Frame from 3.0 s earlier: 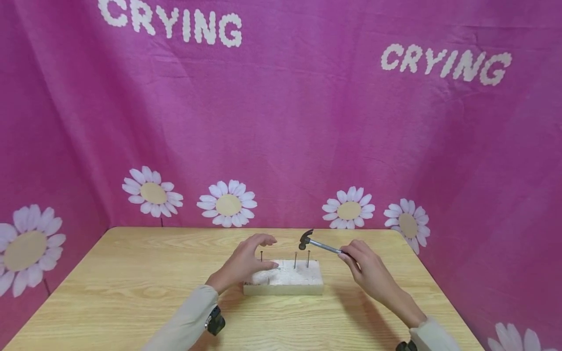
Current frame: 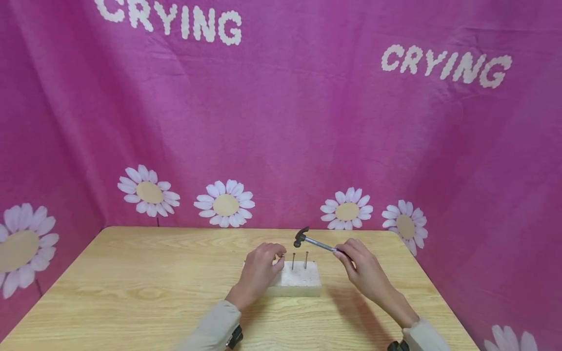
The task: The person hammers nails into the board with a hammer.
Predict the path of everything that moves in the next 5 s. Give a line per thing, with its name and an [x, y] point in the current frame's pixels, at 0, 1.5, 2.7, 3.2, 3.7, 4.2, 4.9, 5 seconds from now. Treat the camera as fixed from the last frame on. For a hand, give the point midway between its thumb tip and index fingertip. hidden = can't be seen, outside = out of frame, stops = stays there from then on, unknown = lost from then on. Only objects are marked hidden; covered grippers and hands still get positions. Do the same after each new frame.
small claw hammer: [323, 246] [316, 248] [309, 248] [311, 240] [312, 238] [309, 242] [312, 237] [308, 245]
right hand: [335, 248] [329, 252] [321, 249] [324, 247] [323, 248] stops

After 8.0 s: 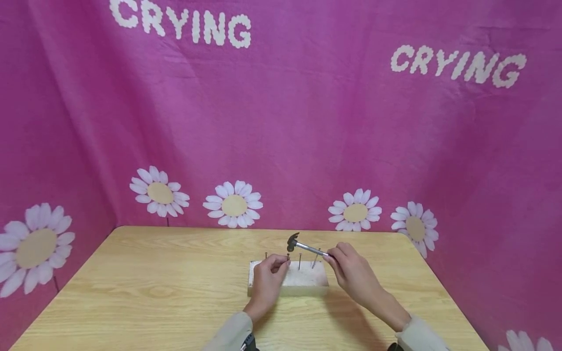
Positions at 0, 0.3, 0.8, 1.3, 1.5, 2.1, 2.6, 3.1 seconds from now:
small claw hammer: [315, 251] [313, 255] [323, 243] [338, 235] [341, 234] [354, 246] [352, 254] [343, 264]
left hand: [293, 258] [293, 258] [294, 256] [293, 252] [299, 249] [313, 240] [319, 240] [303, 233]
right hand: [328, 254] [326, 256] [334, 249] [347, 241] [350, 241] [360, 251] [360, 259] [352, 268]

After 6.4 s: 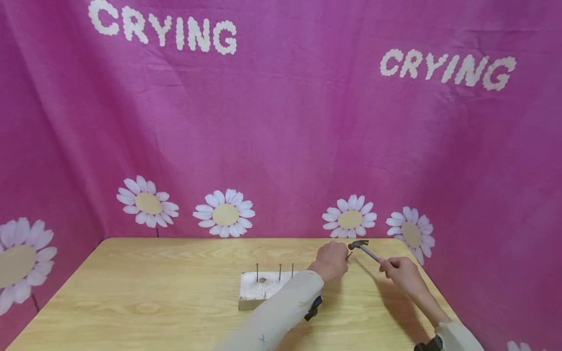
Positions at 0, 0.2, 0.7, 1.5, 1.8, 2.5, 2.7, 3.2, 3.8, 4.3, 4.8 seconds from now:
small claw hammer: [372, 255] [371, 254] [362, 260] [352, 261] [348, 260] [346, 260] [346, 261] [332, 259] [329, 256] [333, 253] [328, 266]
metal nail: hidden [348, 253] [316, 255] [313, 275] [309, 275] [304, 263] [304, 268] [302, 273] stops
right hand: [379, 261] [377, 260] [368, 266] [361, 268] [357, 267] [354, 267] [354, 268] [341, 264] [337, 263] stops

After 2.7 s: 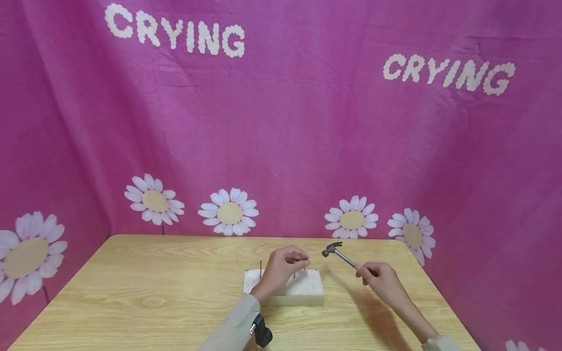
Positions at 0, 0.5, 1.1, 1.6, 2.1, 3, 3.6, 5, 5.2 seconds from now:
small claw hammer: [348, 260] [335, 257] [332, 254] [335, 251] [330, 264] [332, 259] [338, 249] [330, 267] [334, 266]
right hand: [356, 267] [344, 262] [339, 261] [342, 264] [341, 265] [341, 266] [344, 262] [337, 272] [340, 270]

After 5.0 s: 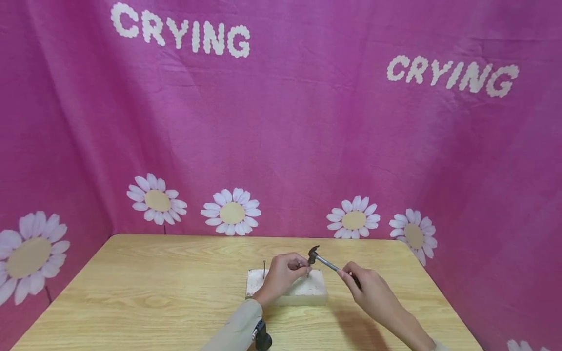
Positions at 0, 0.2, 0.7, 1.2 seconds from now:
left hand: [313, 264] [313, 264] [314, 253] [310, 250]

